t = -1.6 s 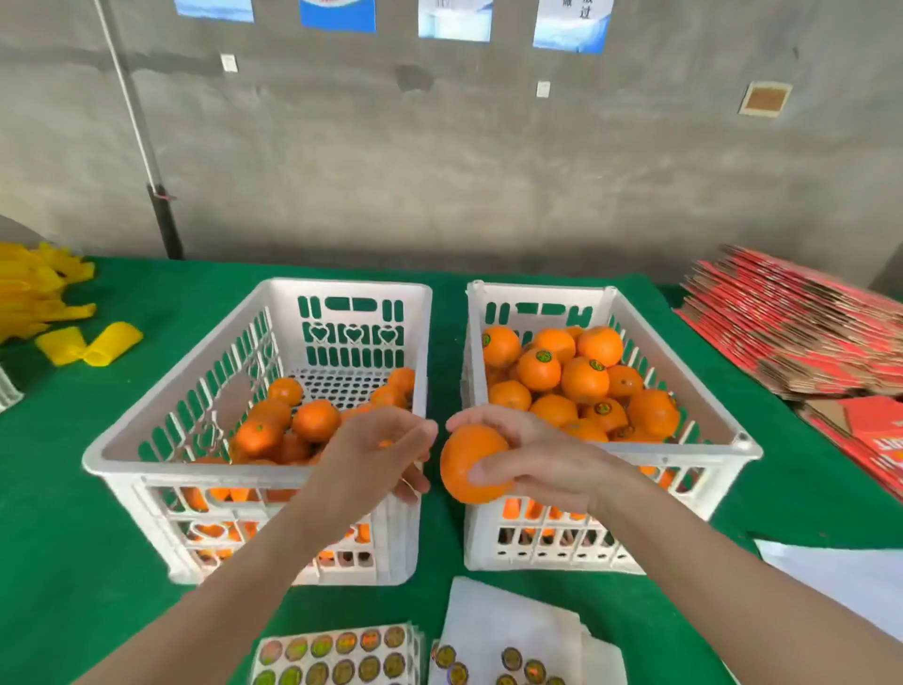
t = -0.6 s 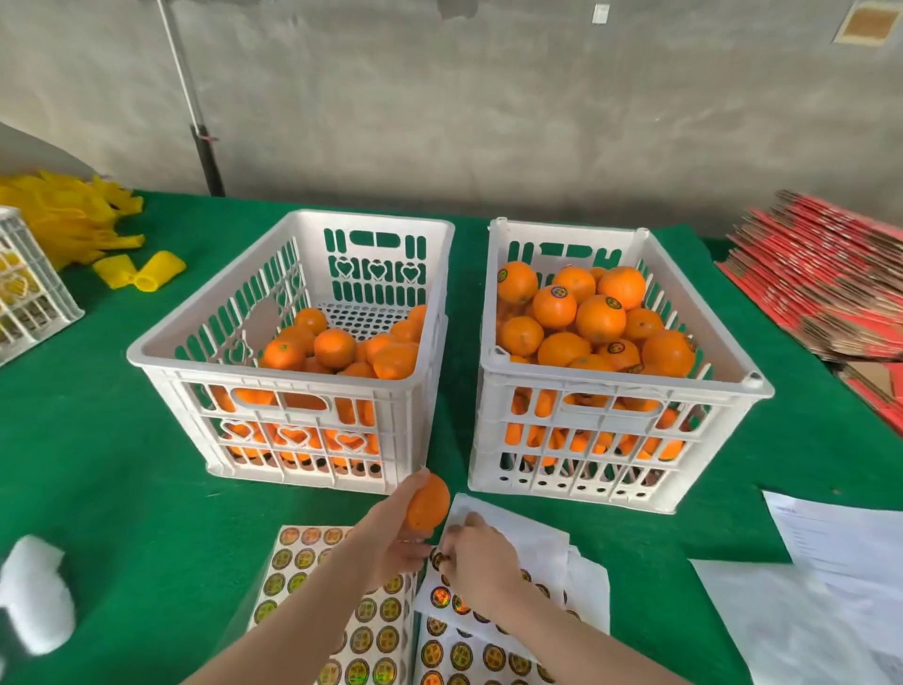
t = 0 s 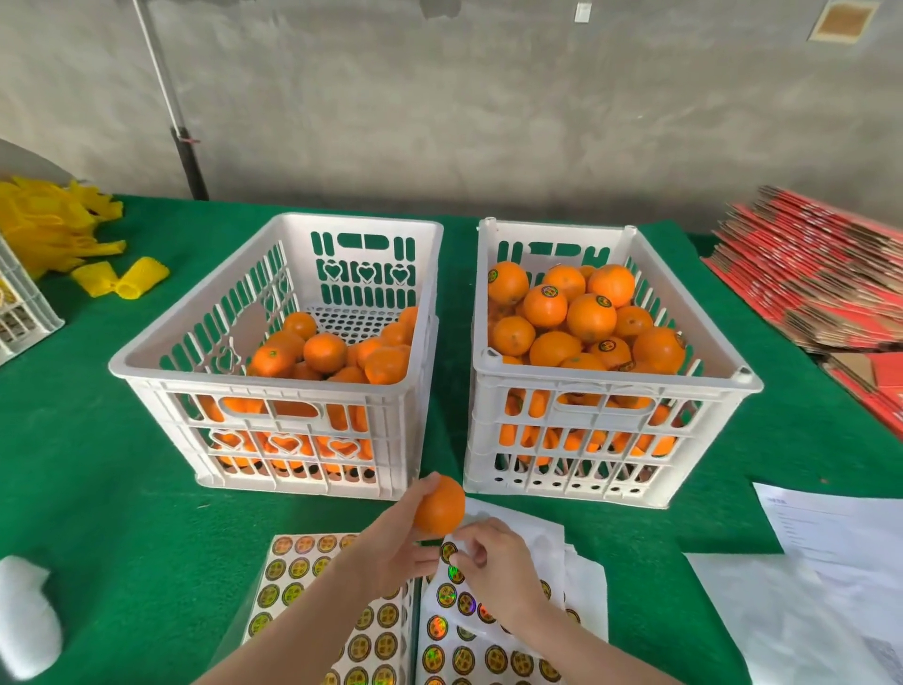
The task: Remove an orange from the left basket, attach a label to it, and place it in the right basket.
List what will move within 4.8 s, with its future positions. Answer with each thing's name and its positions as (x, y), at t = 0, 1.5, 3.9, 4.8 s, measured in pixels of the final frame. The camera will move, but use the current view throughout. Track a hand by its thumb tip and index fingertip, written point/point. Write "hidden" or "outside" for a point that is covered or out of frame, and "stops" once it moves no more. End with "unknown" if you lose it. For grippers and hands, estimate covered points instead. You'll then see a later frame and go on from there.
orange: (437, 506) (468, 466) (541, 271) (541, 271)
orange: hidden hidden (386, 313) (473, 508)
partly used white sticker sheet: (497, 572) (493, 576) (493, 576) (492, 546)
round holographic sticker: (450, 552) (490, 478) hidden hidden
left hand: (445, 481)/(442, 512) (474, 450)/(487, 444) (404, 318)/(379, 293) (489, 512)/(482, 518)
right hand: (449, 554)/(444, 537) (489, 466)/(497, 477) (482, 498)/(494, 506) (519, 517)/(521, 509)

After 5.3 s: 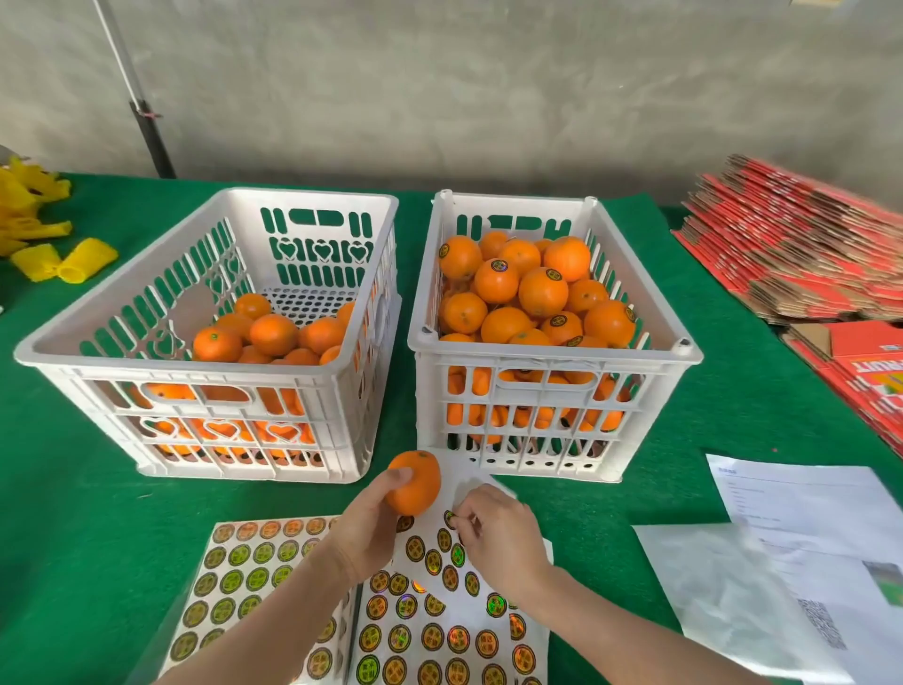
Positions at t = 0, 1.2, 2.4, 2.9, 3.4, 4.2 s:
orange: (412, 482) (411, 455) (497, 245) (475, 238) (489, 242) (489, 242)
orange: hidden hidden hidden hidden (323, 259) (417, 488)
round holographic sticker: hidden hidden hidden hidden (461, 528) (477, 514)
left hand: (427, 488)/(434, 474) (419, 445)/(432, 446) (268, 262)/(294, 249) unknown
right hand: (457, 521)/(462, 530) (411, 456)/(426, 449) (489, 234)/(516, 198) (443, 216)/(441, 199) (476, 494)/(497, 480) (489, 493)/(489, 477)

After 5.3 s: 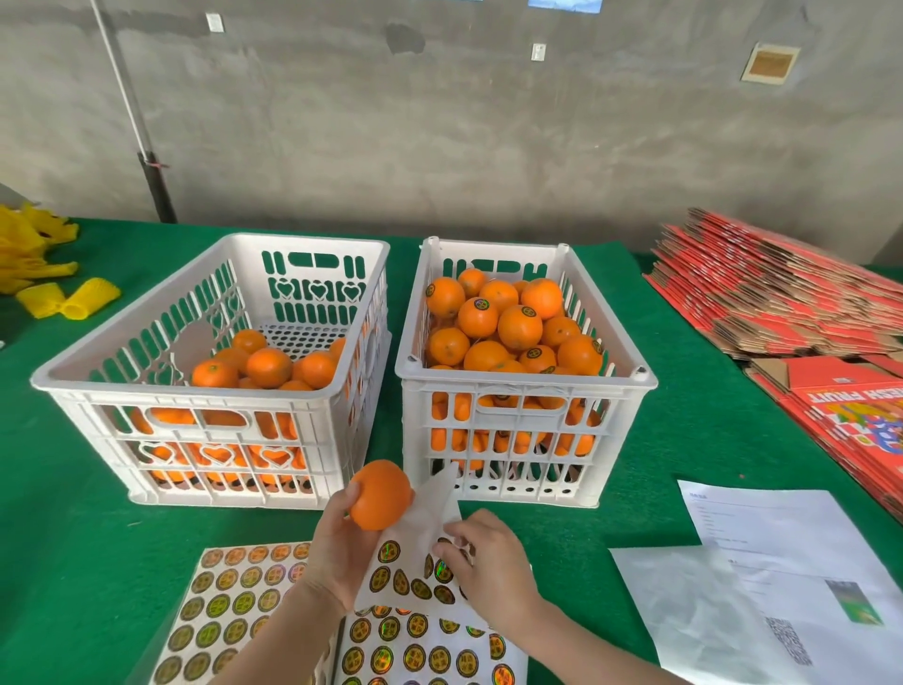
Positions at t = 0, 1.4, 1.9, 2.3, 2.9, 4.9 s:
orange: (378, 494) (389, 506) (393, 464) (399, 437) (391, 426) (508, 277)
partly used white sticker sheet: (420, 551) (421, 575) (421, 562) stops
round holographic sticker: hidden (454, 538) (440, 457) (423, 445) (407, 439) hidden
left hand: (376, 497)/(408, 487) (403, 506)/(409, 508) (415, 511)/(408, 436) (388, 410)/(406, 395) (379, 403)/(399, 388) (303, 360)/(305, 322)
right hand: (431, 535)/(438, 516) (463, 539)/(456, 546) (443, 450)/(435, 451) (424, 436)/(424, 442) (396, 427)/(411, 405) (366, 397)/(351, 400)

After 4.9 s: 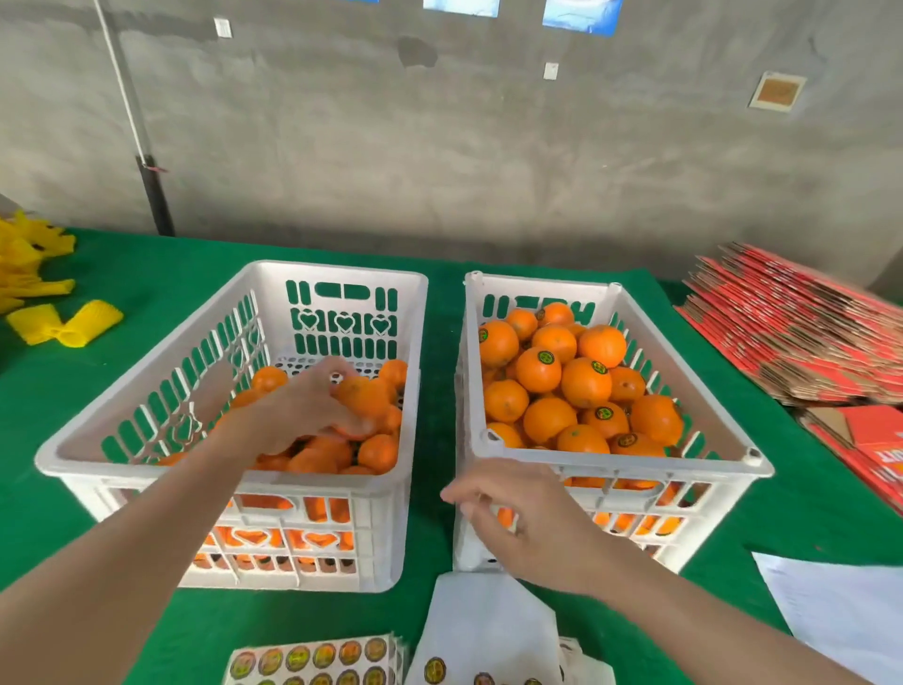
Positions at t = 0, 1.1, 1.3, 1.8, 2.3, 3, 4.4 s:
orange: (360, 405) (445, 597) (448, 603) (445, 612) (479, 598) (505, 567) (541, 440)
partly used white sticker sheet: (487, 638) (490, 639) (486, 650) (484, 671) (487, 682) stops
round holographic sticker: hidden (573, 666) (568, 684) outside (573, 643) (577, 556) (617, 497)
left hand: (361, 432)/(361, 384) (469, 625)/(453, 602) (471, 628)/(451, 601) (471, 638)/(453, 617) (503, 630)/(485, 577) (474, 514)/(520, 547) (486, 397)/(533, 408)
right hand: (460, 501)/(438, 502) (540, 633)/(537, 609) (542, 666)/(536, 641) (546, 677)/(551, 673) (536, 603)/(542, 602) (507, 599)/(551, 491) (504, 476)/(543, 391)

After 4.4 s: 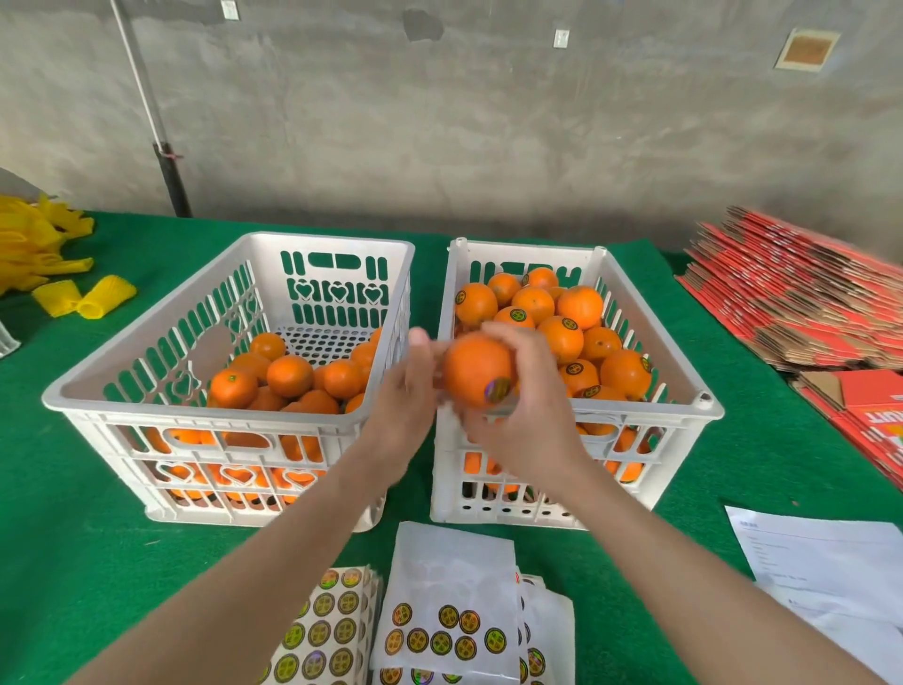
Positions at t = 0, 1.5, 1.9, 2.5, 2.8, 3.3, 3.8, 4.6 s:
orange: hidden (303, 334) (401, 518) (412, 531) (416, 536) (411, 529) (410, 503) (420, 476)
partly used white sticker sheet: (449, 600) (449, 600) (449, 600) (472, 588) (465, 583) (459, 587) stops
round holographic sticker: (402, 613) (402, 613) (402, 613) (421, 607) (430, 603) (430, 590) (461, 514) (424, 495)
left hand: (423, 330)/(475, 346) (307, 347)/(311, 309) (415, 535)/(405, 529) (420, 515)/(421, 539) (426, 519)/(430, 541) (415, 512)/(419, 524) (423, 559)/(422, 479) (409, 442)/(429, 453)
right hand: (445, 405)/(477, 325) (410, 480)/(408, 488) (441, 569)/(426, 569) (425, 596)/(428, 568) (428, 586)/(430, 566) (438, 579)/(434, 583) (467, 513)/(463, 524) (429, 483)/(435, 483)

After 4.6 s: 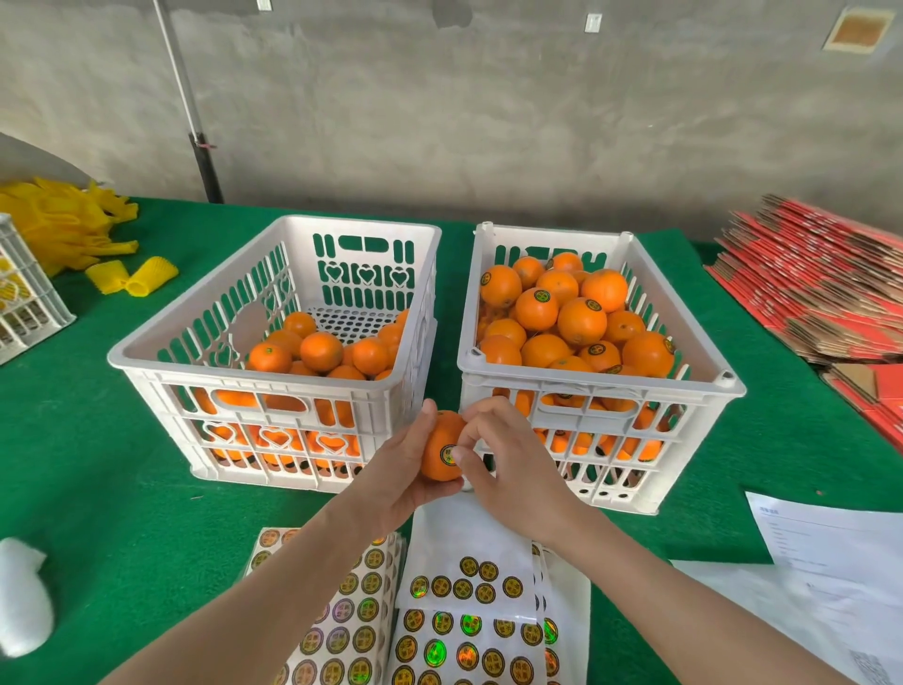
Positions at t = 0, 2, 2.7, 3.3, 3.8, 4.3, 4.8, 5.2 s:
orange: (444, 445) (602, 342) stops
orange: (320, 352) (314, 350) (371, 359) (426, 508) (436, 519) (434, 506) (434, 507) (432, 520)
partly used white sticker sheet: (471, 558) (471, 558) (471, 558) (461, 536) (470, 529) (475, 531) (467, 534) (501, 574)
round holographic sticker: (450, 455) (611, 331) stops
round holographic sticker: (468, 566) (468, 566) (468, 566) (461, 555) (475, 541) (477, 541) (482, 544) (488, 514)
left hand: (437, 405)/(454, 421) (311, 348)/(314, 325) (375, 356)/(387, 318) (451, 513)/(437, 503) (456, 522)/(461, 510) (442, 510)/(447, 486) (446, 510)/(452, 489) (449, 535)/(436, 477)
right hand: (454, 445)/(460, 446) (378, 352)/(383, 355) (453, 411)/(438, 409) (504, 509)/(502, 495) (512, 493)/(513, 473) (484, 547)/(477, 541) (483, 536)/(484, 542) (495, 509)/(492, 517)

